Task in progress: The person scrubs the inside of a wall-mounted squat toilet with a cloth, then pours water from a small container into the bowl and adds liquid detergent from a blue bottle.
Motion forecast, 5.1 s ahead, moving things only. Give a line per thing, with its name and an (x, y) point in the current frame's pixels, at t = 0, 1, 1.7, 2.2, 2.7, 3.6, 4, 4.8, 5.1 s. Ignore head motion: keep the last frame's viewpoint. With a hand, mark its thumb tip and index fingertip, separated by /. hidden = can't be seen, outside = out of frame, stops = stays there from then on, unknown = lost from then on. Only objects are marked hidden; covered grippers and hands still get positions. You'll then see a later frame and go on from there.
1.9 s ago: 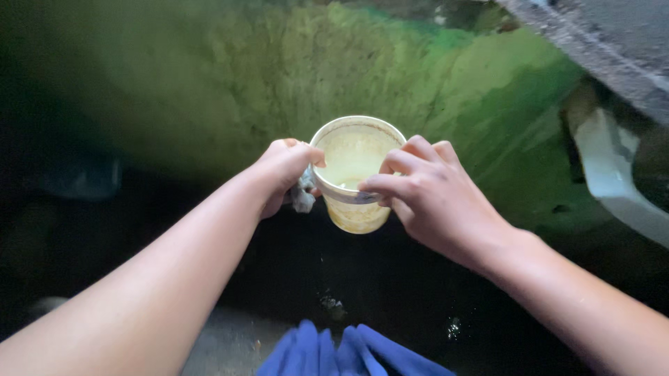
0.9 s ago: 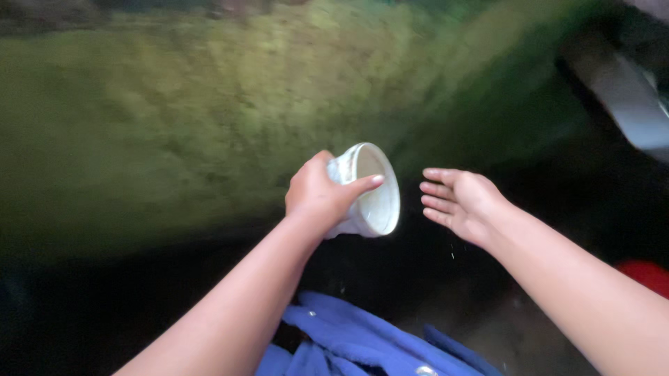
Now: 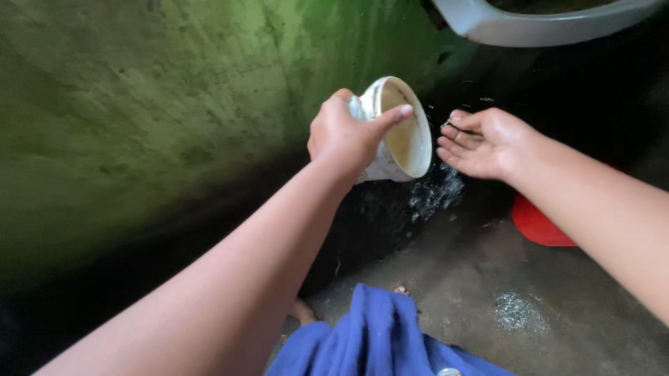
small white plastic tub: (391, 132) (261, 176) (155, 217) (181, 218) (207, 218) (213, 215) stops
crumpled pale cloth: (356, 109) (204, 178) (96, 245) (134, 251) (176, 260) (188, 258) stops
blue detergent bottle with red cap: hidden hidden hidden (205, 89) (334, 237) (278, 247) (281, 244) (286, 247) (295, 240)
left hand: (415, 112)/(364, 113) (225, 154)/(213, 168) (110, 224)/(119, 228) (145, 224)/(145, 226) (186, 230)/(172, 227) (198, 241)/(181, 224) stops
right hand: (456, 123)/(452, 119) (356, 113)/(349, 104) unknown

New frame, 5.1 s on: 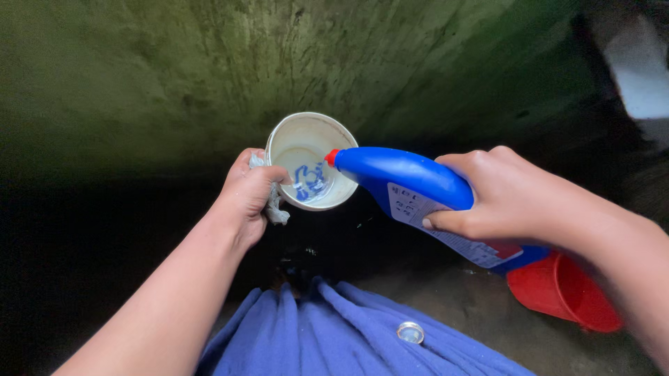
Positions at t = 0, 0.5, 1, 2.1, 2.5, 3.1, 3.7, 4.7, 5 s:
small white plastic tub: (311, 162) (309, 151) (310, 144) (301, 127) (301, 133) (319, 125) (385, 168) (397, 165) (401, 167)
crumpled pale cloth: (270, 191) (270, 190) (271, 185) (264, 175) (257, 179) (268, 163) (336, 155) (345, 158) (347, 160)
blue detergent bottle with red cap: (437, 205) (410, 195) (402, 198) (463, 51) outside hidden hidden hidden hidden
left hand: (288, 179)/(275, 157) (285, 171)/(273, 148) (286, 159)/(274, 139) (274, 138)/(264, 123) (273, 140)/(257, 121) (292, 101)/(275, 117) (380, 140)/(353, 154) (383, 139)/(366, 155) (386, 140)/(370, 157)
right hand: (427, 227)/(430, 184) (416, 226)/(414, 186) (405, 229)/(407, 193) (431, 108)/(451, 63) outside (452, 14)/(415, 10) (345, 176)/(334, 168) (364, 182)/(354, 169) (372, 167)/(364, 159)

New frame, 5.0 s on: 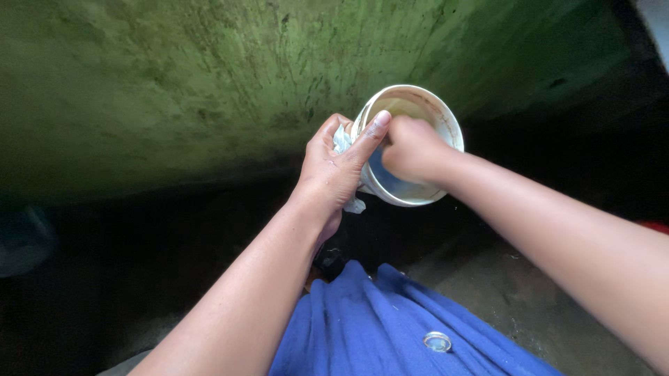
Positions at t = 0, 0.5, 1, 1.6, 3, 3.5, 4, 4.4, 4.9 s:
small white plastic tub: (407, 146) (400, 148) (414, 144) (417, 148) (403, 146) (393, 150) (416, 151) (398, 152) (414, 153)
crumpled pale cloth: (344, 144) (338, 147) (348, 140) (351, 139) (335, 138) (330, 146) (350, 139) (334, 144) (353, 143)
left hand: (386, 116)/(372, 138) (378, 116)/(363, 141) (387, 107)/(375, 135) (392, 109)/(376, 136) (374, 107)/(362, 137) (365, 112)/(354, 143) (394, 110)/(378, 137) (371, 109)/(356, 142) (392, 113)/(379, 142)
right hand: (382, 149)/(374, 141) (395, 122)/(377, 122) (387, 120)/(360, 126) (377, 121)/(357, 133) (384, 113)/(368, 124) (428, 68)/(425, 90) (381, 115)/(358, 123) (427, 73)/(424, 95) (395, 110)/(373, 117)

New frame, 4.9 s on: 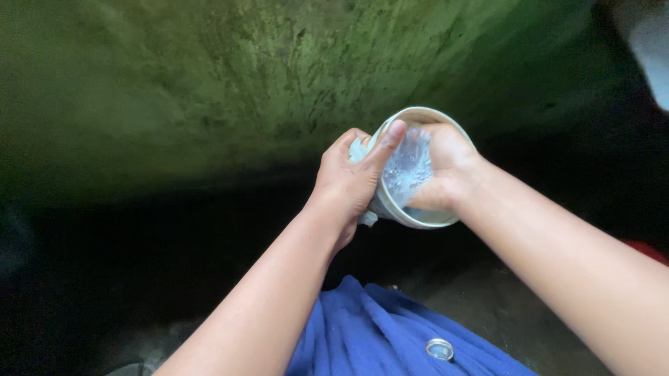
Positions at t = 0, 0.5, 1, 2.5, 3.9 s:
small white plastic tub: (418, 168) (432, 161) (394, 160) (369, 157) (382, 157)
crumpled pale cloth: (360, 155) (367, 144) (338, 148) (321, 150) (327, 140)
left hand: (400, 128)/(384, 155) (410, 120)/(391, 149) (376, 119)/(361, 149) (358, 121)/(348, 147) (360, 129)/(348, 113)
right hand: (400, 126)/(378, 132) (395, 129)/(372, 140) (421, 105)/(415, 122) (372, 104)/(348, 116) (347, 115)/(319, 133)

